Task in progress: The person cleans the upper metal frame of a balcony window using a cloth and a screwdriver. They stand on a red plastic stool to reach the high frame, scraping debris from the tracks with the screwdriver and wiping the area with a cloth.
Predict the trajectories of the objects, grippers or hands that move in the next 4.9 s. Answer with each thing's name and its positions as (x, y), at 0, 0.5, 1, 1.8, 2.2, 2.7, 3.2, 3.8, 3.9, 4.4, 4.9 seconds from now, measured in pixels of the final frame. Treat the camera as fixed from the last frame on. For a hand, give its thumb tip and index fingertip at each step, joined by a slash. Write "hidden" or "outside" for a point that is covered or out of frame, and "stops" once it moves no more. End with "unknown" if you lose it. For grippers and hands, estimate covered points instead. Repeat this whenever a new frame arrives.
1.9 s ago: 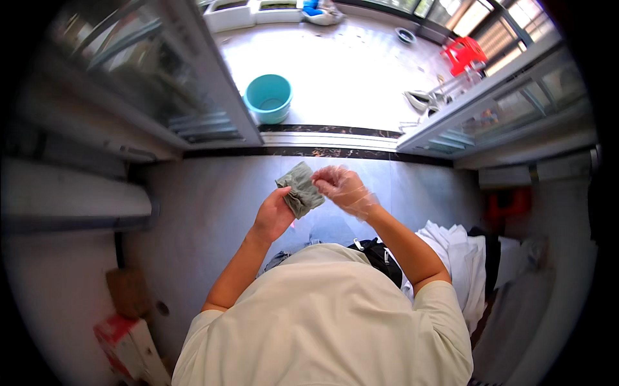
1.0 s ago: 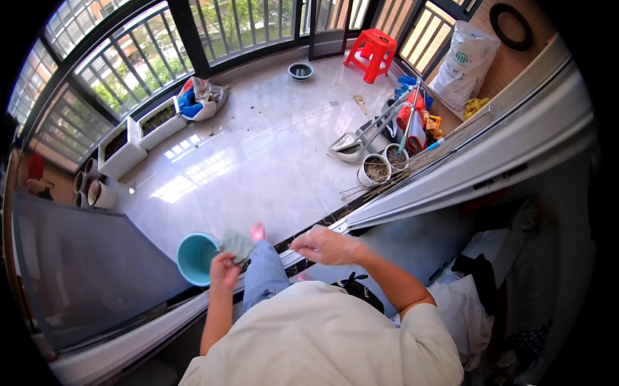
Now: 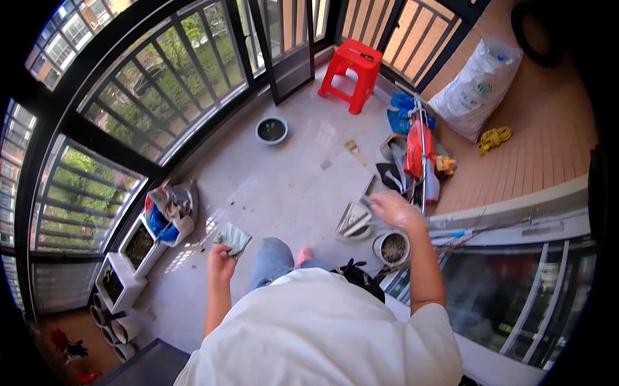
gray-green cleaning cloth: (232, 238) (240, 118) (285, 63) (320, 46) (318, 56) (326, 56) (334, 53) (333, 49) (330, 44) (319, 3) outside
black and yellow screwdriver: (363, 55) (363, 55) (363, 55) (363, 55) (362, 59) (375, 71) (366, 69) (365, 59) (370, 60) (403, 7) outside
left hand: (228, 247)/(228, 236) (235, 121)/(237, 115) (282, 61)/(285, 59) (314, 41)/(319, 44) (313, 51)/(317, 54) (321, 51)/(325, 55) (329, 48)/(332, 53) (328, 44)/(331, 49) (325, 39)/(328, 44) (317, 1)/(317, 1) outside
right hand: (375, 206)/(373, 198) (358, 117)/(359, 117) (378, 72)/(379, 75) (376, 65)/(375, 67) (369, 69)/(370, 69) (372, 80)/(373, 82) (361, 77)/(362, 78) (362, 66)/(366, 66) (365, 68)/(368, 69) (402, 16)/(404, 13) outside

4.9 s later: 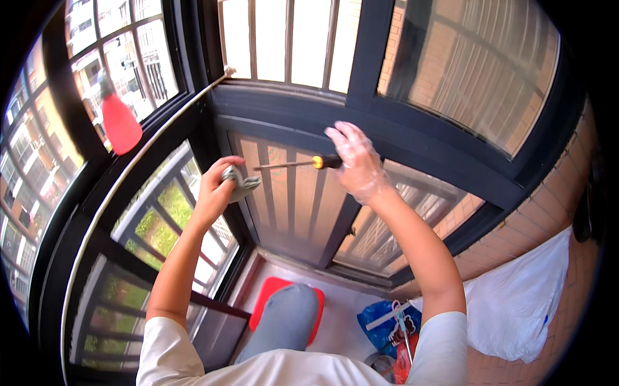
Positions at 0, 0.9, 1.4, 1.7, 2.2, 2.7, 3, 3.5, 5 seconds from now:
gray-green cleaning cloth: (240, 183) (262, 120) (263, 120) (263, 122) (267, 122) (242, 146) (191, 129) (180, 103) outside
black and yellow screwdriver: (313, 162) (305, 74) (306, 75) (305, 76) (304, 80) (310, 94) (283, 89) (238, 110) (279, 95)
left hand: (230, 181)/(238, 176) (251, 120)/(257, 117) (254, 121)/(258, 118) (252, 123)/(258, 120) (255, 125)/(262, 122) (232, 140)/(242, 138) (186, 129)/(189, 125) (181, 103)/(185, 108) outside
right hand: (339, 161)/(333, 131) (318, 90)/(326, 86) (321, 88)/(328, 85) (319, 90)/(326, 85) (318, 96)/(324, 88) (326, 113)/(327, 104) (294, 109)/(300, 107) (262, 136)/(269, 137) (308, 132)/(310, 139)

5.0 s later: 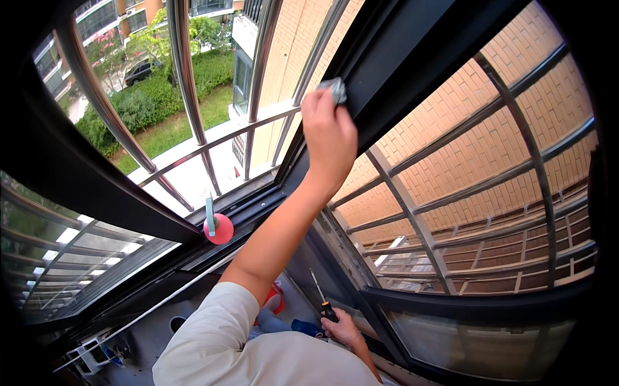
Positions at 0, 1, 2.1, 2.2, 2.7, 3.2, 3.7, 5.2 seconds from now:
gray-green cleaning cloth: (334, 92) (270, 169) (269, 179) (269, 180) (277, 166) (308, 86) (295, 124) (278, 204)
black and yellow screwdriver: (324, 301) (336, 313) (282, 207) (281, 205) (284, 193) (309, 143) (301, 167) (349, 312)
left hand: (332, 106)/(334, 101) (270, 171)/(270, 174) (271, 182)/(268, 177) (272, 181)/(268, 178) (282, 165)/(276, 165) (323, 82)/(315, 85) (301, 123)/(293, 125) (266, 200)/(272, 199)
right hand: (321, 319)/(322, 315) (331, 331)/(331, 325) (276, 221)/(279, 224) (275, 218)/(277, 221) (276, 205)/(276, 211) (297, 152)/(291, 163) (288, 187)/(288, 190) (342, 329)/(340, 320)

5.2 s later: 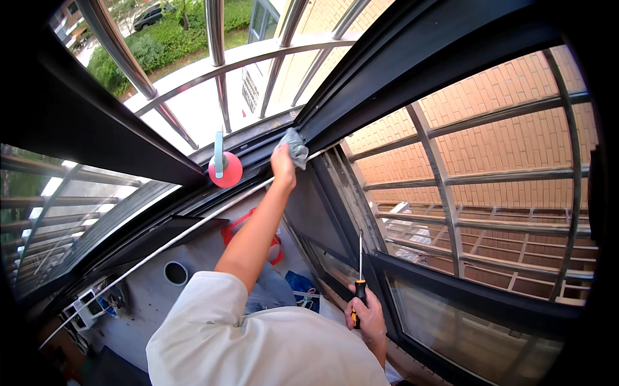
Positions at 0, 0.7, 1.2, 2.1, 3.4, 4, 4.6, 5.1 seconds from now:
gray-green cleaning cloth: (295, 148) (300, 142) (298, 135) (303, 125) (291, 132) (290, 129) (289, 132) (292, 137)
black and yellow screwdriver: (361, 279) (320, 221) (301, 162) (307, 158) (314, 141) (297, 148) (317, 204) (299, 159)
left hand: (282, 141)/(288, 142) (297, 139)/(297, 132) (294, 135)/(290, 127) (303, 129)/(298, 124) (292, 149)/(296, 142) (298, 153)/(297, 141) (291, 148)/(300, 135) (284, 149)/(290, 142)
right hand: (353, 297)/(350, 286) (316, 242)/(319, 231) (298, 170)/(297, 174) (296, 171)/(297, 171) (305, 139)/(315, 132) (287, 151)/(300, 142) (315, 212)/(323, 202) (293, 161)/(299, 149)

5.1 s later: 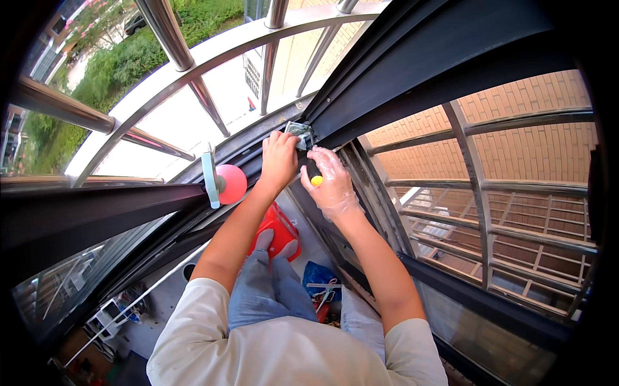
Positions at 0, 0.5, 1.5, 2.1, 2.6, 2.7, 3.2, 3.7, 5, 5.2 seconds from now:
gray-green cleaning cloth: (301, 134) (292, 134) (288, 139) (282, 144) (270, 151) (266, 153) (287, 139) (297, 127) stops
black and yellow screwdriver: (311, 165) (263, 143) (298, 169) (312, 167) (295, 178) (295, 178) (316, 174) (316, 157) (305, 161) (306, 156)
left hand: (293, 149)/(298, 140) (289, 152)/(288, 139) (279, 155)/(289, 141) (275, 159)/(284, 146) (266, 161)/(270, 153) (264, 161)/(268, 154) (277, 155)/(280, 143) (292, 148)/(300, 139) (296, 156)/(301, 142) (298, 143)/(296, 127)
right hand: (304, 167)/(311, 153) (255, 145)/(267, 138) (288, 177)/(297, 162) (309, 175)/(316, 166) (291, 187)/(298, 177) (292, 187)/(298, 177) (315, 204)/(325, 191) (310, 184)/(319, 169) (293, 170)/(303, 156) (294, 166)/(305, 151)

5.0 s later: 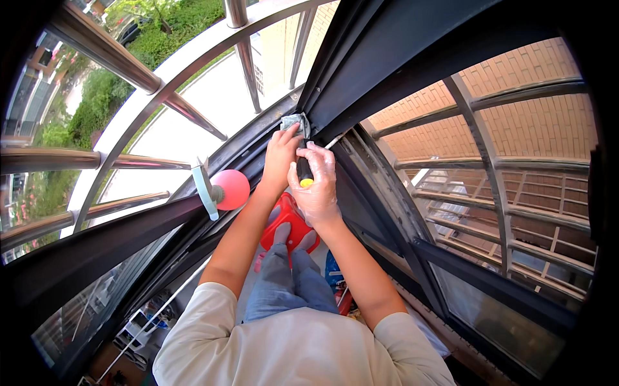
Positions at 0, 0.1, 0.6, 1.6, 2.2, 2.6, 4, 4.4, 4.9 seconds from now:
gray-green cleaning cloth: (295, 124) (297, 124) (301, 126) (306, 124) (294, 140) (285, 131) (298, 147) (308, 138) (307, 137)
black and yellow screwdriver: (304, 156) (304, 151) (309, 149) (307, 143) (318, 204) (327, 211) (319, 175) (327, 174) (316, 162)
left hand: (298, 150)/(300, 135) (298, 136)/(293, 121) (294, 126)/(291, 120) (299, 123)/(299, 119) (284, 148)/(282, 144) (294, 149)/(293, 145) (285, 160)/(295, 144) (299, 155)/(309, 142) (306, 155)/(311, 138)
right hand: (293, 167)/(301, 152) (293, 163)/(303, 146) (304, 168)/(314, 153) (302, 160)/(310, 145) (321, 234)/(325, 209) (330, 242)/(334, 217) (318, 203)/(325, 181) (326, 202)/(333, 180) (311, 165)/(315, 149)

